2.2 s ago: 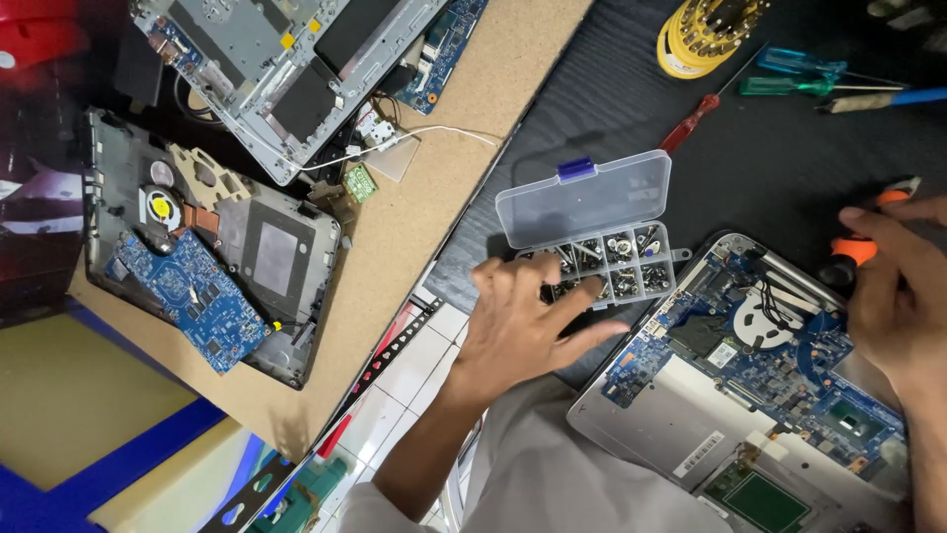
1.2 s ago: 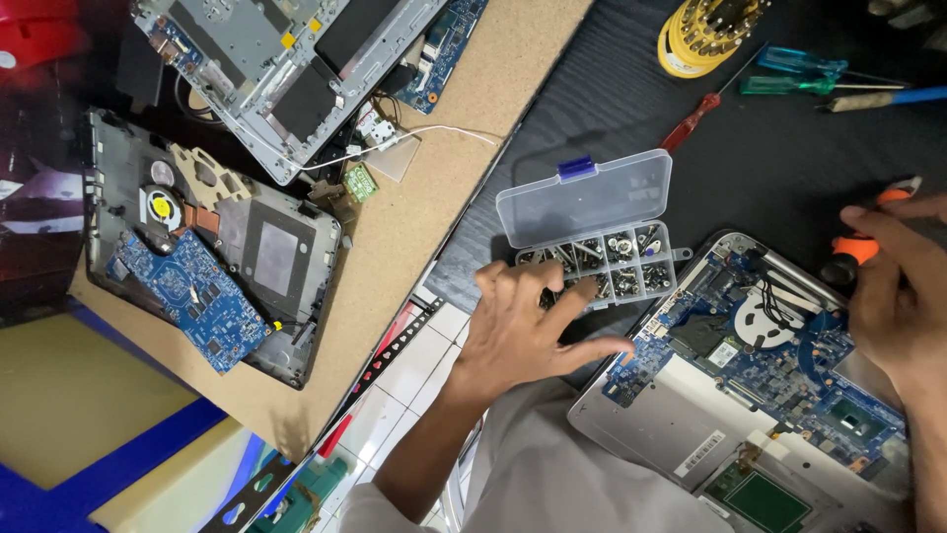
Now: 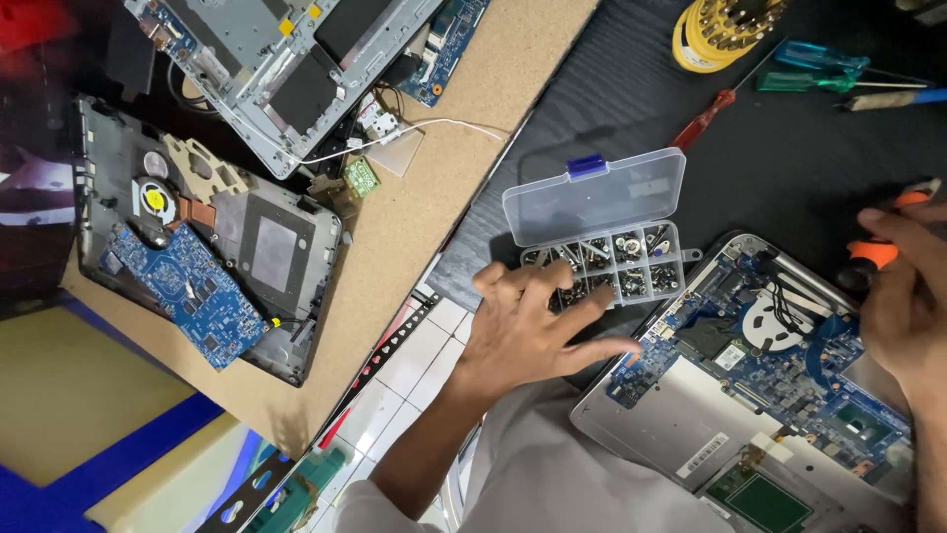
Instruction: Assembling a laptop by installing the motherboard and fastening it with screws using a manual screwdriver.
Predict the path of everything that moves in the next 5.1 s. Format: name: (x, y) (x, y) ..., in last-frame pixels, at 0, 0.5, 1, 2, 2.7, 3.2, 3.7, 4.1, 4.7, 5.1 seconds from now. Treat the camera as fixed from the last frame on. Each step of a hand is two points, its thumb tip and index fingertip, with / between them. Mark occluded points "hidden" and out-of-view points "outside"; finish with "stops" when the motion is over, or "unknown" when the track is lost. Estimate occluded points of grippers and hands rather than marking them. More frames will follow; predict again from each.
orange and black screwdriver: (885, 237) (888, 238) (887, 237) (887, 237) (909, 237) (910, 237) outside (707, 301) (636, 290) (630, 296)
left hand: (649, 361)/(606, 289) (646, 354)/(602, 290) (648, 344)/(591, 288) (646, 344)/(587, 287) (645, 343)/(597, 282) (647, 344)/(594, 287) (650, 334)/(596, 295) (632, 316)/(575, 312) (639, 317)/(556, 324) (623, 313)/(559, 324)
right hand: (897, 251)/(872, 216) (902, 244)/(875, 214) (896, 248)/(874, 213) (899, 247)/(873, 214) (905, 275)/(897, 227) (899, 276)/(898, 231) (887, 313)/(896, 297) (671, 315)/(678, 290) (635, 299)/(650, 287) (618, 310)/(631, 287)

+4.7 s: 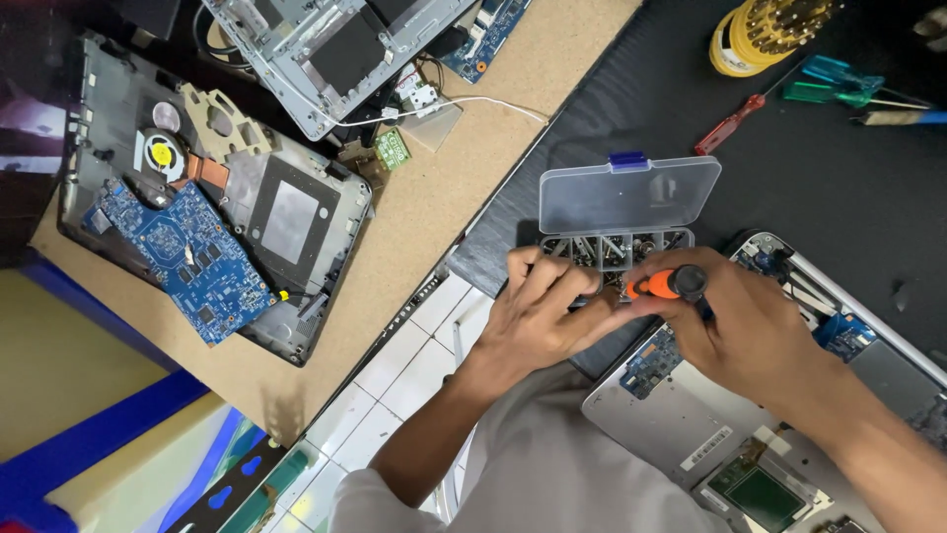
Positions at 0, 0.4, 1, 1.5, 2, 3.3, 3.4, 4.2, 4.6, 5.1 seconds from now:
orange and black screwdriver: (663, 284) (659, 289) (730, 239) (712, 227) (719, 230) (729, 227) (731, 228) (739, 235) (744, 239) (770, 244)
left hand: (665, 310)/(590, 312) (653, 305)/(591, 312) (655, 322)/(603, 297) (645, 313)/(624, 290) (647, 308)/(628, 290) (641, 300)/(638, 304) (641, 299)/(638, 305) (646, 306)/(640, 303) (643, 302)/(635, 306) (643, 302)/(626, 312)
right hand: (662, 293)/(677, 282) (646, 303)/(661, 281) (711, 253)/(715, 235) (713, 227)/(705, 219) (720, 227)/(713, 222) (731, 228)/(725, 226) (731, 228)/(726, 227) (741, 232)/(723, 227) (745, 243)/(727, 226) (769, 247)/(757, 231)

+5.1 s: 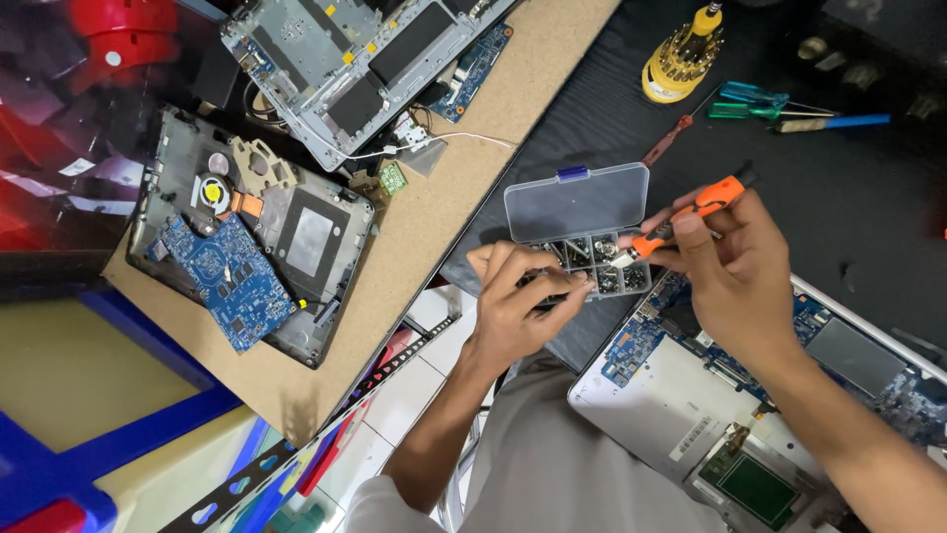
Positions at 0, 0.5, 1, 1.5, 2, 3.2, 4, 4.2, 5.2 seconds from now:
orange and black screwdriver: (684, 218) (877, 311) outside outside outside outside outside outside hidden
left hand: (594, 280)/(579, 287) (693, 346)/(681, 352) (838, 391)/(805, 418) (893, 399)/(871, 435) (946, 475)/outside (943, 485)/outside (942, 487)/outside (936, 484)/outside (917, 471)/outside
right hand: (679, 217)/(675, 210) (872, 315)/(852, 287) outside outside outside outside outside outside unknown

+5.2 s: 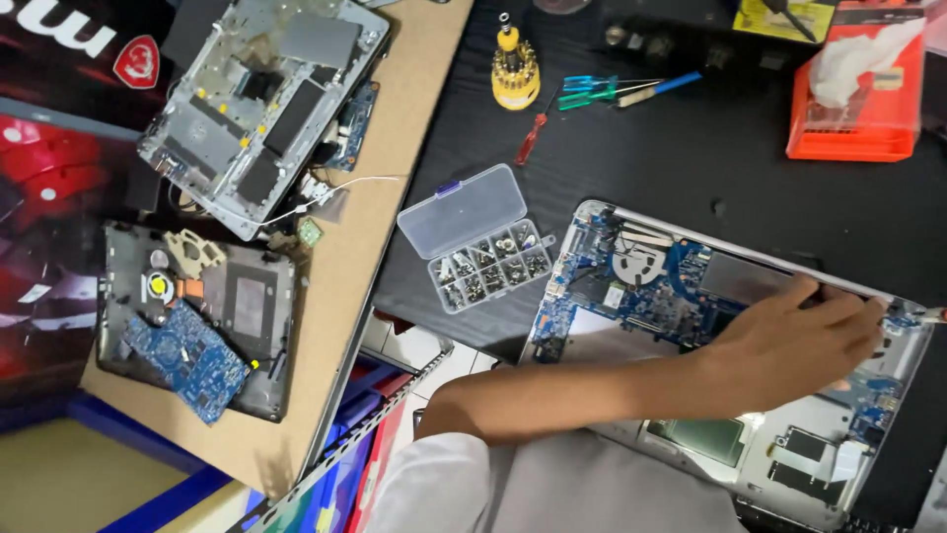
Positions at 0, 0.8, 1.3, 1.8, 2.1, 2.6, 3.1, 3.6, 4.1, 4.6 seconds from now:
orange and black screwdriver: hidden hidden (765, 377) (626, 320) (590, 289) (573, 279) (611, 276) (636, 278) (693, 297) (820, 383)
left hand: (839, 376)/(879, 329) (737, 391)/(750, 365) (514, 325)/(515, 316) (476, 285)/(472, 274) (482, 300)/(501, 272) (483, 297)/(499, 273) (520, 277)/(510, 255) (533, 276)/(522, 251) (559, 290)/(555, 275) (661, 306)/(639, 318)

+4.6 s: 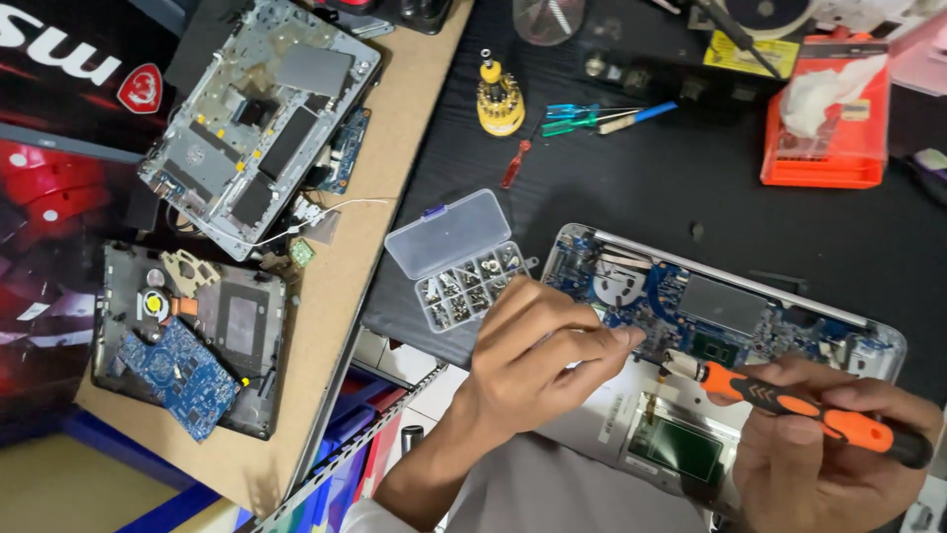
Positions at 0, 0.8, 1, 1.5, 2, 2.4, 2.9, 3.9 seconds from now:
orange and black screwdriver: (799, 407) (872, 443) (873, 442) (882, 453) (907, 456) (898, 437) outside outside
left hand: (639, 330)/(616, 342) (739, 358)/(711, 377) (745, 361)/(707, 380) (745, 360)/(707, 376) (765, 383)/(735, 395) (780, 396)/(782, 366) (812, 425)/(845, 384) (851, 394)/(889, 341)
right hand: (800, 407)/(843, 396) (882, 446)/(913, 435) (884, 444)/(917, 436) (879, 445)/(931, 450) (909, 449)/outside (923, 447)/(942, 425) outside outside

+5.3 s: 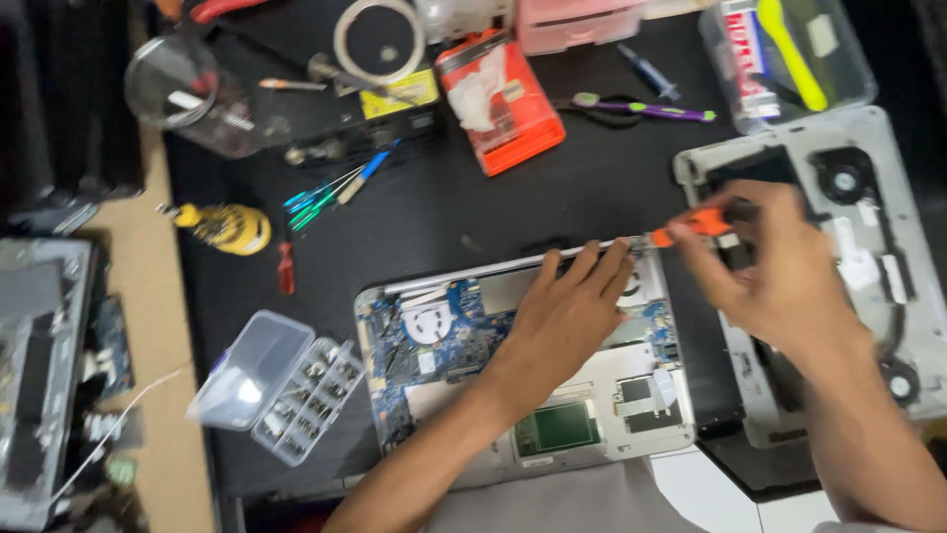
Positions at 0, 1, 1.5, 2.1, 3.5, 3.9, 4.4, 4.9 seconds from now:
orange and black screwdriver: (698, 225) (719, 229) (666, 323) (572, 347) (361, 367) (346, 371) stops
left hand: (624, 310)/(626, 258) (560, 340)/(557, 311) (514, 382)/(514, 371) (347, 388)/(313, 378) (286, 435)/(281, 430) stops
right hand: (682, 242)/(725, 201) (699, 230)/(748, 207) (686, 329)/(666, 309) (594, 378)/(578, 332) (347, 377)/(375, 344) (331, 380)/(359, 349) (328, 385)/(348, 355) (329, 380)/(353, 349)

